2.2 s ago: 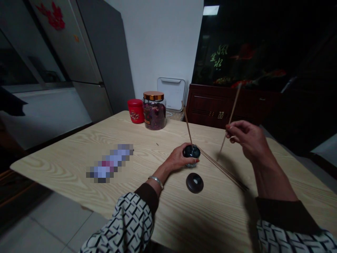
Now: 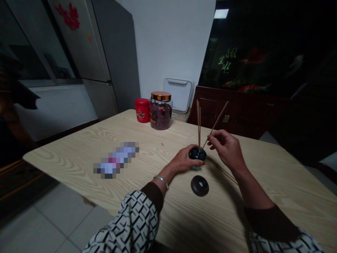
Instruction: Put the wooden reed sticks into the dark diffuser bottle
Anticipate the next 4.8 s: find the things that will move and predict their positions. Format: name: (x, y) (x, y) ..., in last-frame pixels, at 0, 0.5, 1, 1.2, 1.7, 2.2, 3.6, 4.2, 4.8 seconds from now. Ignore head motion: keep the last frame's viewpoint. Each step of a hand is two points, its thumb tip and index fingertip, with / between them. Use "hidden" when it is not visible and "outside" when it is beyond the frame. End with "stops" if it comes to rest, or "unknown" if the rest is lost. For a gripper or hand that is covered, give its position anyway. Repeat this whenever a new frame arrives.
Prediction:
wooden reed stick: (215, 125) (201, 125) (201, 125) (201, 125) hidden hidden hidden hidden hidden
wooden reed stick: hidden (226, 171) (225, 170) (227, 143) (235, 117) (203, 124) hidden hidden hidden
wooden reed stick: hidden hidden hidden (228, 178) (228, 178) hidden (239, 117) (207, 126) (208, 127)
left hand: (205, 164)/(201, 149) (205, 165)/(201, 149) (205, 164)/(201, 150) (205, 164)/(201, 149) (205, 164)/(201, 149) (203, 164)/(201, 147) (205, 164)/(201, 148) (203, 164)/(201, 148) (200, 170)/(198, 143)
right hand: (208, 137)/(210, 138) (220, 166)/(220, 165) (221, 165)/(220, 165) (226, 143)/(227, 144) (222, 129)/(225, 129) (201, 144)/(200, 142) (225, 128)/(226, 129) (204, 148)/(204, 149) (200, 166)/(196, 149)

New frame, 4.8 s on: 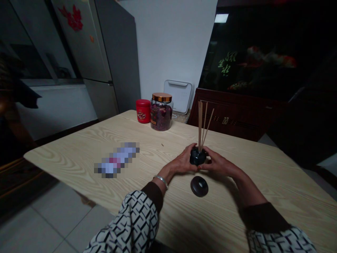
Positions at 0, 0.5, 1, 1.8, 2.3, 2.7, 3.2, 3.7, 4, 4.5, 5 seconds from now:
dark glass diffuser bottle: (198, 157) (200, 144) (204, 144) (204, 144) (204, 144) (202, 144) (196, 154) stops
round dark lid: (199, 186) (199, 186) (199, 186) (199, 186) (199, 186) (199, 186) (199, 186) (199, 186) (199, 186) (199, 185) (222, 149)
wooden reed stick: (208, 128) (214, 119) (218, 117) (218, 117) (218, 117) (215, 118) hidden hidden hidden hidden hidden
bunch of wooden reed sticks: (202, 126) (208, 116) (212, 115) (212, 115) (212, 115) (210, 116) (206, 122) (223, 135) (227, 166) (237, 173) (237, 173)
left hand: (199, 171)/(198, 144) (190, 156)/(190, 143) (195, 154)/(196, 135) (198, 122)/(196, 77) (189, 134)/(191, 101) (191, 148)/(189, 139) (202, 163)/(199, 145) (203, 164)/(199, 147) (203, 164)/(199, 148) (203, 164)/(199, 147) (201, 160)/(195, 140)
right hand: (199, 166)/(195, 150) (199, 147)/(202, 139) unknown

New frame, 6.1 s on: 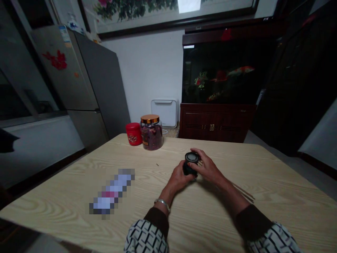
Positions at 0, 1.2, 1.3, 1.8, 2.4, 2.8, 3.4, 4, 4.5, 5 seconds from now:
left hand: (196, 176)/(191, 162) (196, 177)/(192, 163) (196, 176)/(192, 162) (197, 176)/(192, 162) (195, 177)/(192, 163) (197, 178)/(192, 163) (181, 159)/(184, 160) (161, 125)/(172, 156) (163, 150)/(172, 175) unknown
right hand: (190, 163)/(191, 150) (192, 163)/(192, 148) (191, 165)/(192, 146) (193, 170)/(192, 145) (189, 162)/(189, 154) (207, 159)/(206, 158) (201, 170)/(202, 177) (275, 120)/(254, 154) (241, 146)/(233, 173) (184, 162)/(193, 156)

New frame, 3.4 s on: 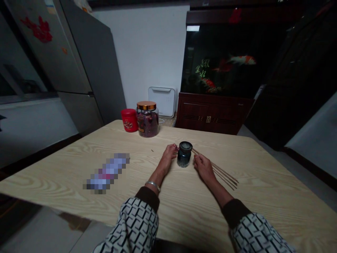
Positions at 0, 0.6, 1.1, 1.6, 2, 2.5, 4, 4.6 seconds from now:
round dark lid: (185, 146) (185, 146) (185, 146) (184, 146) (184, 147) (185, 146) (194, 174) (194, 174)
left hand: (175, 145)/(178, 147) (155, 106)/(165, 139) (157, 134)/(165, 158) unknown
right hand: (193, 156)/(194, 163) (267, 108)/(243, 140) (232, 134)/(221, 158) (178, 148)/(187, 143) (184, 158)/(175, 141) (183, 153)/(179, 136) (209, 165)/(209, 165) (210, 165)/(208, 164)

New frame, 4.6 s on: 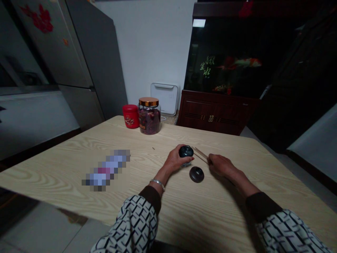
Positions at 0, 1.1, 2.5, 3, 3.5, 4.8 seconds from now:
wooden reed stick: (215, 163) (206, 119) (190, 126) stops
wooden reed stick: hidden hidden hidden (213, 163) (221, 118) (190, 125)
right hand: (214, 165)/(211, 165) (200, 128)/(201, 126) (210, 160)/(209, 160) (208, 159)/(207, 158) (215, 123)/(218, 123) (211, 155)/(215, 155)

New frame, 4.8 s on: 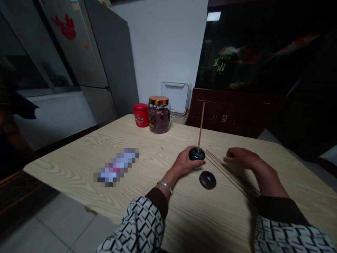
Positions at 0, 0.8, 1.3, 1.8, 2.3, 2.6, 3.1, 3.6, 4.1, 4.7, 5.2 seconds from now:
wooden reed stick: hidden (230, 170) (257, 113) (226, 121) (210, 127) (210, 127) (210, 127) (210, 127) (210, 127) hidden hidden
wooden reed stick: hidden hidden hidden hidden hidden hidden (231, 170) (245, 123) (224, 124) (210, 130) (210, 130)
wooden reed stick: hidden hidden hidden hidden hidden hidden hidden hidden hidden (229, 173) (227, 162)
right hand: (225, 160)/(229, 159) (226, 167)/(225, 165) (246, 121)/(249, 122) (218, 130)/(221, 130) (215, 148)/(216, 150) (227, 167)/(226, 166) (227, 166)/(227, 165) (240, 127)/(242, 123) (216, 132)/(218, 130) (221, 161)/(222, 162) (223, 159)/(224, 160)

